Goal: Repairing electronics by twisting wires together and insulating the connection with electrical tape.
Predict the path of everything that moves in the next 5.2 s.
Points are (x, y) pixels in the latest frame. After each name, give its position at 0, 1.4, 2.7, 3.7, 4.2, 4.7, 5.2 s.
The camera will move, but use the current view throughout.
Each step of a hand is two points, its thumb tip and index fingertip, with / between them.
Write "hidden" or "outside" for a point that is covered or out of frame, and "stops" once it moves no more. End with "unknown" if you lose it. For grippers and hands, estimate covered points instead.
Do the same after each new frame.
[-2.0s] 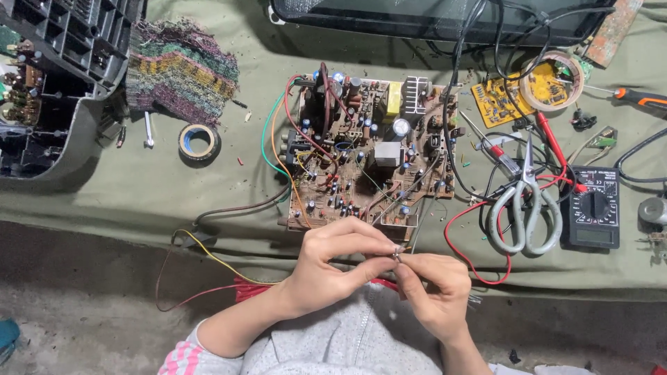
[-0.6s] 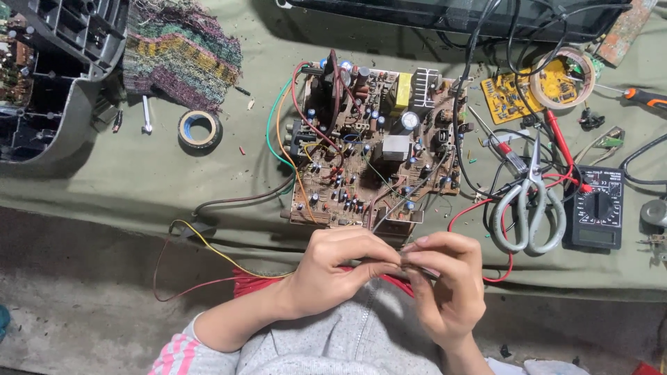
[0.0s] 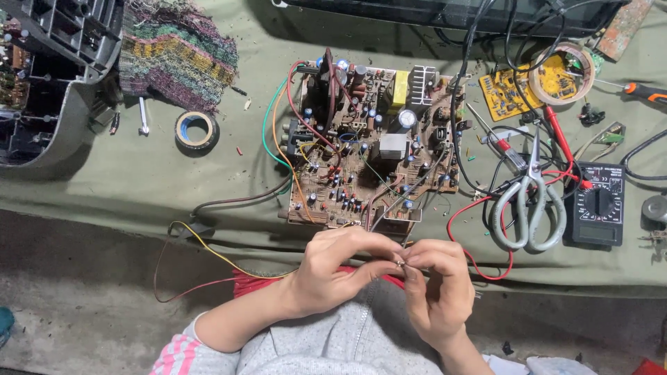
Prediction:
left hand: (393, 269)/(394, 249) (373, 251)/(378, 243) (384, 276)/(387, 266) (384, 268)/(387, 256) (374, 265)/(398, 263) (375, 269)/(384, 263) (364, 271)/(379, 270)
right hand: (406, 266)/(416, 260) (404, 269)/(412, 267) (406, 264)/(407, 255) (394, 268)/(401, 256) (394, 269)/(400, 260) (394, 273)/(398, 263) (399, 279)/(400, 271)

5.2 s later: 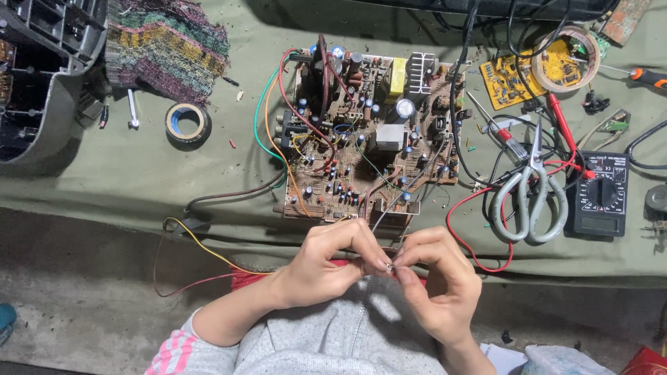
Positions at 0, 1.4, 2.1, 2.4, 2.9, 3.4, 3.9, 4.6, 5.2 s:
pair of thin grey wires with bare ends: (390, 267) (400, 267) (402, 260) (399, 257) (400, 262) (402, 270) (405, 273) (406, 280) (400, 274)
left hand: (362, 266)/(377, 266) (384, 286)/(395, 272) (385, 271)/(393, 260) (383, 266)/(388, 257) (385, 265)/(391, 260) (386, 271)/(395, 264) (387, 276)/(392, 268) (381, 286)/(394, 274) (380, 270)/(357, 264)
right hand: (398, 274)/(399, 266) (406, 278)/(409, 273) (411, 289)/(408, 271) (409, 262)/(412, 250) (410, 274)/(406, 261) (410, 275)/(411, 268) (415, 277)/(418, 275) (417, 284)/(417, 299) (411, 274)/(422, 266)

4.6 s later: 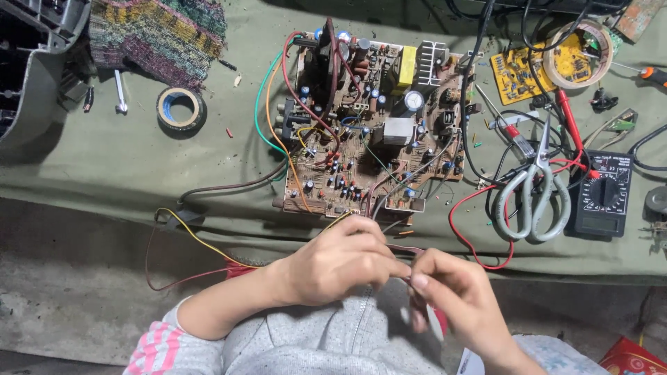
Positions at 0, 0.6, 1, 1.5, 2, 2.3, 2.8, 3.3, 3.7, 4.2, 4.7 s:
left hand: (384, 283)/(399, 270) (383, 264)/(360, 259) (380, 274)/(384, 268) (385, 265)/(355, 265) (378, 275)/(373, 274) (381, 280)/(369, 282) (376, 269)/(359, 272) (376, 277)/(368, 277) (379, 271)/(355, 271) (375, 284)/(366, 283) (380, 270)/(351, 264)
right hand: (419, 279)/(418, 294) (413, 267)/(426, 261) (414, 272)/(417, 266) (421, 283)/(408, 295) (416, 273)/(420, 265) (413, 269)/(407, 282) (412, 265)/(421, 263) (413, 271)/(399, 281) (403, 269)/(423, 266) (418, 275)/(405, 277) (413, 271)/(424, 264)

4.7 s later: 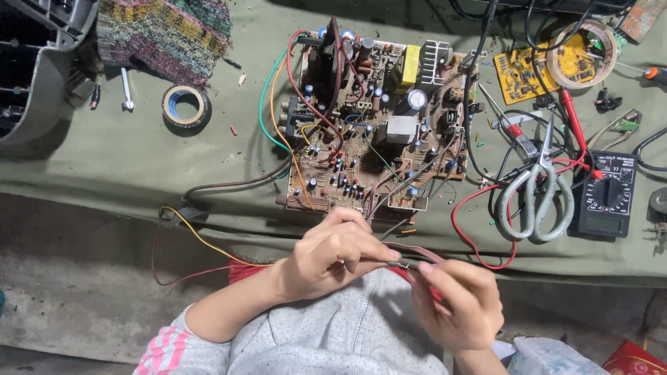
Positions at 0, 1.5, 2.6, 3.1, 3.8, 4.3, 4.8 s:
pair of thin grey wires with bare ends: (404, 265) (400, 280) (402, 270) (394, 262) (396, 256) stops
left hand: (384, 269)/(355, 263) (379, 283)/(359, 287) (383, 287)/(386, 283) (375, 260)/(392, 250) (377, 250)/(388, 249) (376, 258)/(384, 255) (378, 255)/(393, 242)
right hand: (417, 271)/(428, 264) (408, 279)/(398, 290) (412, 268)/(398, 265) (397, 271)/(395, 256) (412, 252)/(401, 252) (403, 264)/(405, 254) (404, 265)/(405, 261)

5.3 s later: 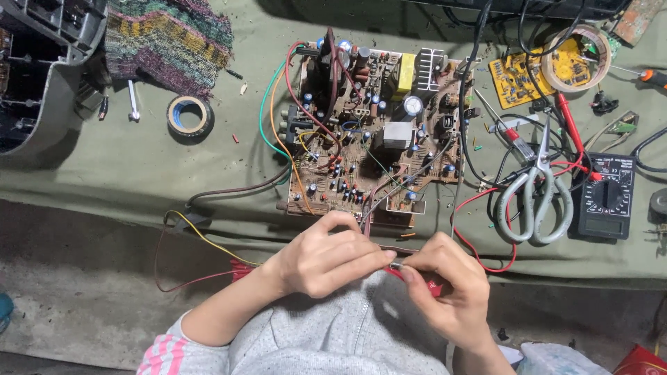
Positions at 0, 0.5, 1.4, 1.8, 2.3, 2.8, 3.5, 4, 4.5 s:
black electrical tape roll: (190, 117) (190, 117) (190, 117) (190, 117) (190, 117) (190, 117) (190, 117) (220, 131) (388, 316)
pair of thin grey wires with bare ends: (396, 265) (390, 262) (401, 265) (400, 261) (401, 264) (394, 263) (413, 244) stops
left hand: (377, 261)/(391, 250) (376, 267)/(373, 268) (377, 264)/(393, 253) (388, 256)/(393, 248) (386, 262)/(390, 254) (381, 264)/(386, 258) (208, 151)/(204, 121) (239, 154)/(225, 132) (362, 304)/(364, 293)
right hand: (404, 275)/(404, 270) (399, 263)/(399, 266) (402, 272)/(404, 263) (410, 260)/(406, 262) (407, 259)/(407, 263) (399, 255)/(399, 258) (439, 291)/(487, 276) (408, 275)/(408, 274) (369, 317)/(371, 291)

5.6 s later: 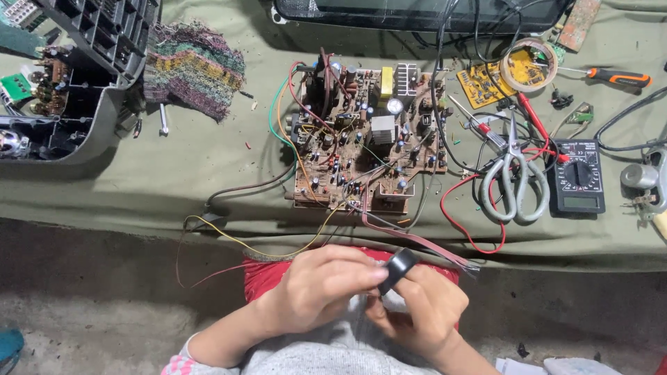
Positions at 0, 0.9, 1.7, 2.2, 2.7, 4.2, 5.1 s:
black electrical tape roll: (395, 272) (392, 268) (385, 256) (393, 263) (402, 255) (367, 255) (366, 222)
grey-handled scissors: (513, 171) (513, 171) (513, 171) (513, 171) (513, 171) (531, 197) (432, 307)
left hand: (367, 293)/(380, 274) (372, 281)/(363, 246) (361, 262)/(354, 264) (374, 274)/(365, 279) (384, 284)/(385, 281) (365, 284)/(362, 277) (358, 252)/(361, 248)
right hand: (373, 289)/(388, 275) (369, 290)/(388, 279) (372, 271)/(377, 262) (376, 290)/(386, 275) (393, 279)/(397, 260) (518, 222)/(535, 214) (510, 311)/(401, 309)

